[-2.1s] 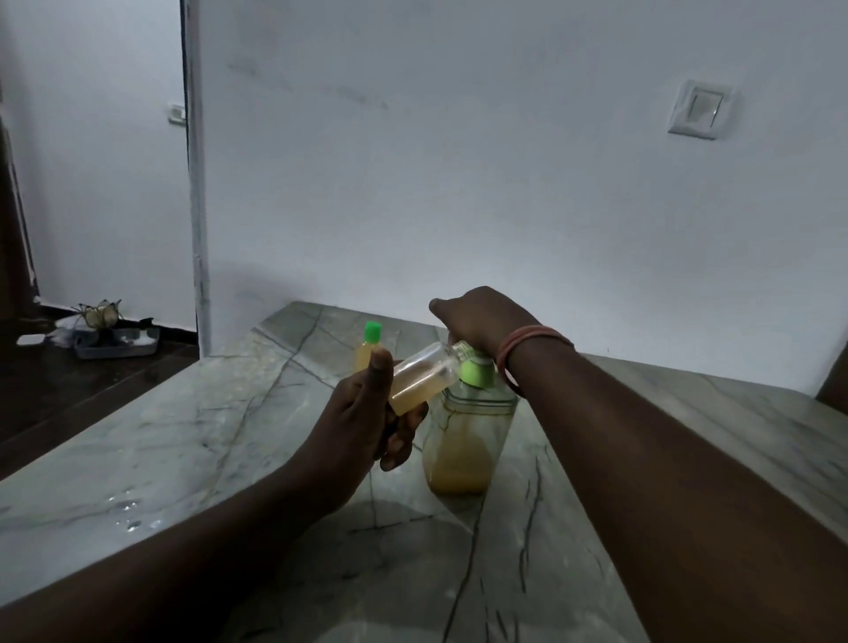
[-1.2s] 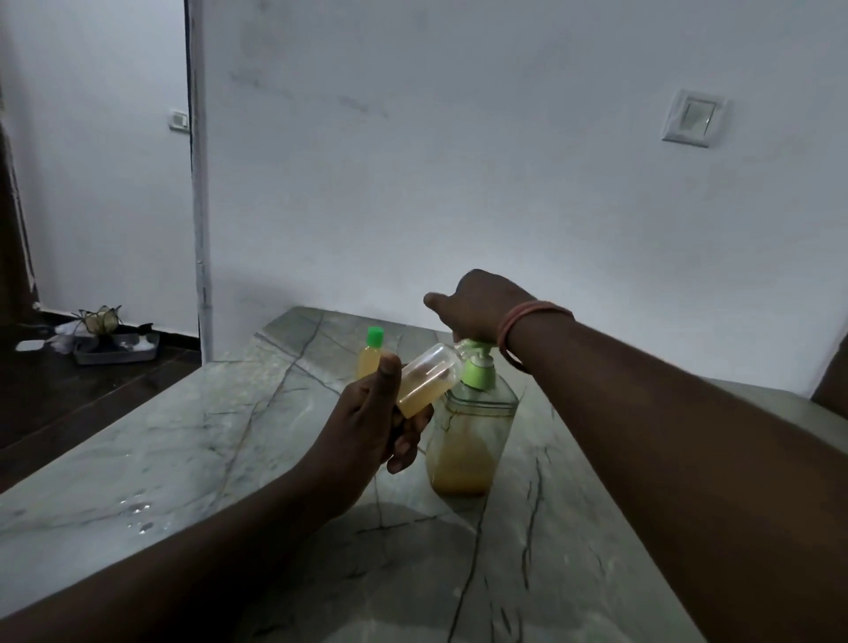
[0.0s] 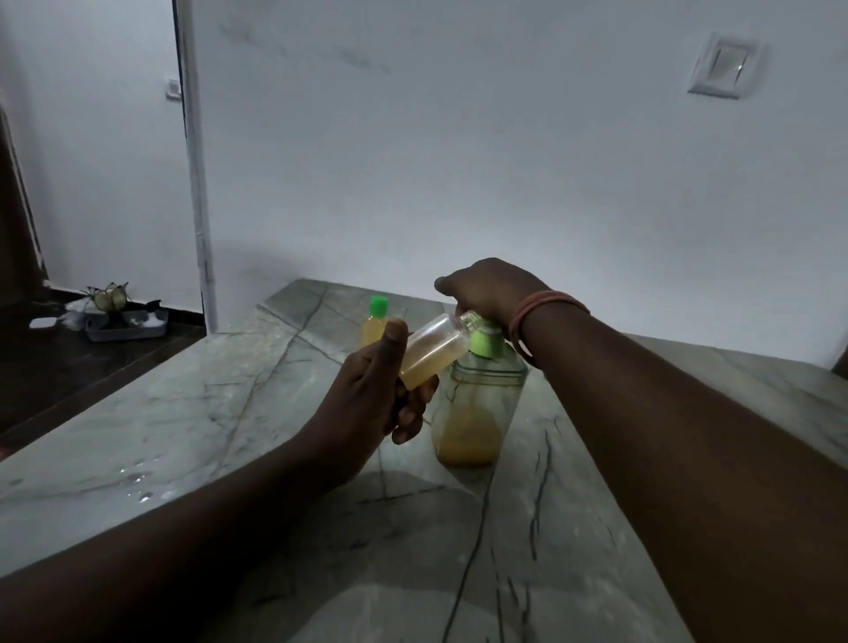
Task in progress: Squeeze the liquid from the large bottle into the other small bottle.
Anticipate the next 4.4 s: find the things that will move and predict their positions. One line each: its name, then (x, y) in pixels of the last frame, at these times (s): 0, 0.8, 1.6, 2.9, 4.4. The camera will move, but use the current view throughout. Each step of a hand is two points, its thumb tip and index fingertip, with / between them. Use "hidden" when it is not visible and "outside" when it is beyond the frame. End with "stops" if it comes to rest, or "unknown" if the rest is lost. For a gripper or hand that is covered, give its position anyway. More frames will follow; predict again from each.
left hand: (398, 321)/(436, 365) (395, 318)/(440, 361) (397, 324)/(436, 370) (422, 340)/(452, 349) (422, 337)/(452, 347)
right hand: (448, 286)/(456, 311) (440, 279)/(456, 300) (448, 285)/(454, 312) (445, 280)/(451, 307) (436, 262)/(454, 306)

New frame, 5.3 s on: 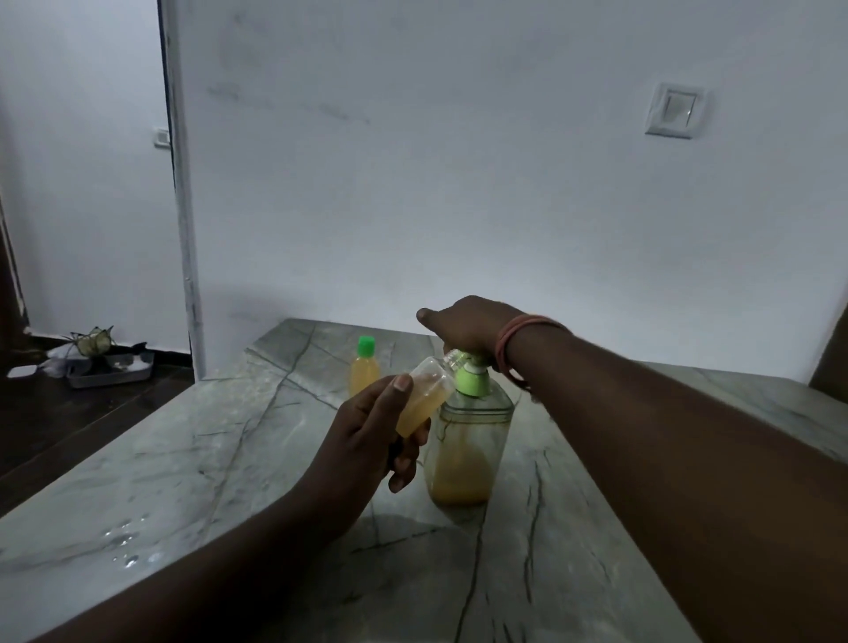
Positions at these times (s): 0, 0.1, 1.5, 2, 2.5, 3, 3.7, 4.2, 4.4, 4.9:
right hand: (423, 304)/(441, 334) (421, 302)/(440, 339) (430, 325)/(439, 347) (427, 325)/(434, 345) (435, 325)/(439, 349) (435, 326)/(442, 353) (431, 323)/(447, 346) (430, 322)/(445, 343) (424, 314)/(440, 342) (431, 316)/(446, 347)

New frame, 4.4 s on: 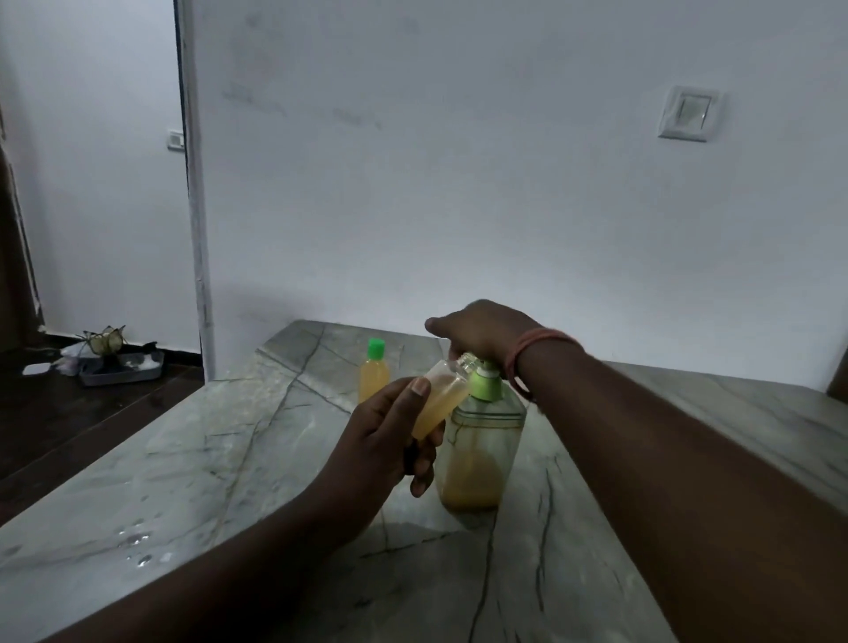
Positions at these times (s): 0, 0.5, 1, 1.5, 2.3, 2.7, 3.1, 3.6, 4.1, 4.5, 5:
right hand: (435, 317)/(451, 346) (442, 320)/(457, 351) (438, 315)/(458, 347) (444, 331)/(459, 352) (446, 328)/(453, 352) (442, 326)/(456, 354) (438, 321)/(460, 343) (436, 326)/(459, 345) (433, 326)/(455, 346) (440, 329)/(453, 352) (447, 331)/(455, 358)

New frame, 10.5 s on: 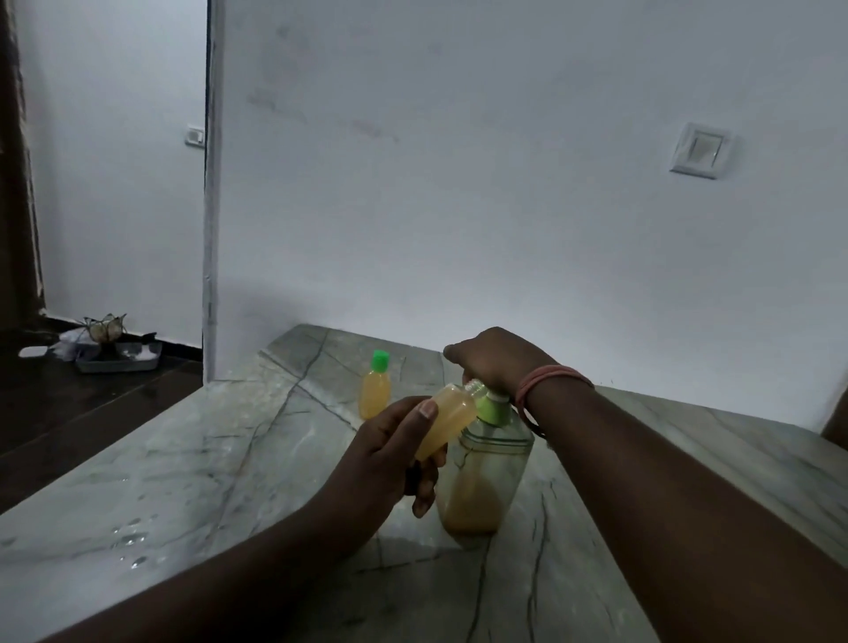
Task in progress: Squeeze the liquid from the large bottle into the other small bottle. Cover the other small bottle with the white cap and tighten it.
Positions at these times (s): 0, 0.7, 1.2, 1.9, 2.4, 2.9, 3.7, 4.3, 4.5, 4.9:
small clear bottle of yellow liquid: (444, 423) (443, 423) (444, 425) (397, 392) (318, 369) (314, 378) (369, 406) (375, 413) (373, 410) (379, 396)
small white cap: hidden hidden hidden hidden hidden (331, 443) (396, 367) (395, 367) (395, 365) (388, 360)
left hand: (430, 412)/(455, 409) (433, 413)/(457, 408) (435, 414)/(461, 409) (387, 395)/(404, 375) (318, 367)/(320, 351) (309, 378)/(319, 368) (365, 414)/(377, 391) (376, 414)/(384, 391) (372, 421)/(388, 388) (363, 419)/(386, 386)
right hand: (454, 352)/(461, 376) (450, 351)/(462, 374) (462, 352)/(466, 374) (475, 259)/(470, 315) (346, 437)/(365, 415) (314, 452)/(313, 434) (398, 378)/(405, 326) (382, 367)/(394, 350) (374, 362)/(391, 354) (356, 375)/(400, 352)

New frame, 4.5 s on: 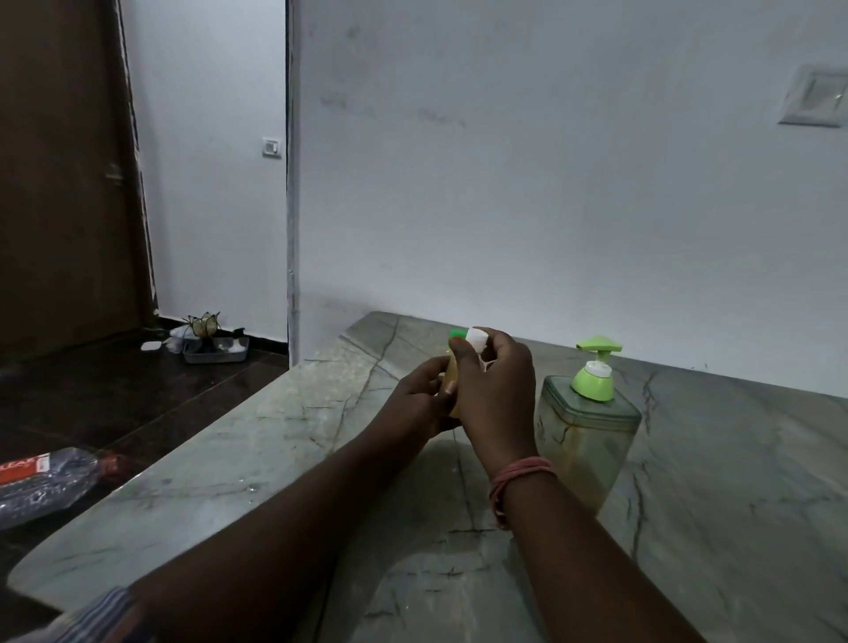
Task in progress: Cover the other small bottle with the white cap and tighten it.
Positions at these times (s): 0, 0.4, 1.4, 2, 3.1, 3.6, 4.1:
small clear bottle of yellow liquid: (456, 383) (462, 370) (457, 381) (479, 373) hidden (496, 384) hidden
small white cap: (476, 339) (469, 335) (471, 335) (503, 337) hidden (487, 349) (487, 349)
large bottle with green pump: (587, 444) (587, 444) (587, 444) (587, 444) (587, 444) (582, 425) (564, 363)
left hand: (455, 394)/(469, 362) (446, 392)/(468, 360) (453, 387)/(477, 365) (442, 374)/(443, 350) (513, 421)/(507, 372) (604, 408)/(595, 376) (589, 349)/(543, 326)
right hand: (457, 334)/(472, 328) (440, 348)/(482, 325) (471, 330)/(456, 323) (495, 338)/(488, 340) (656, 341)/(651, 339) (633, 369)/(610, 367) (596, 321)/(587, 326)

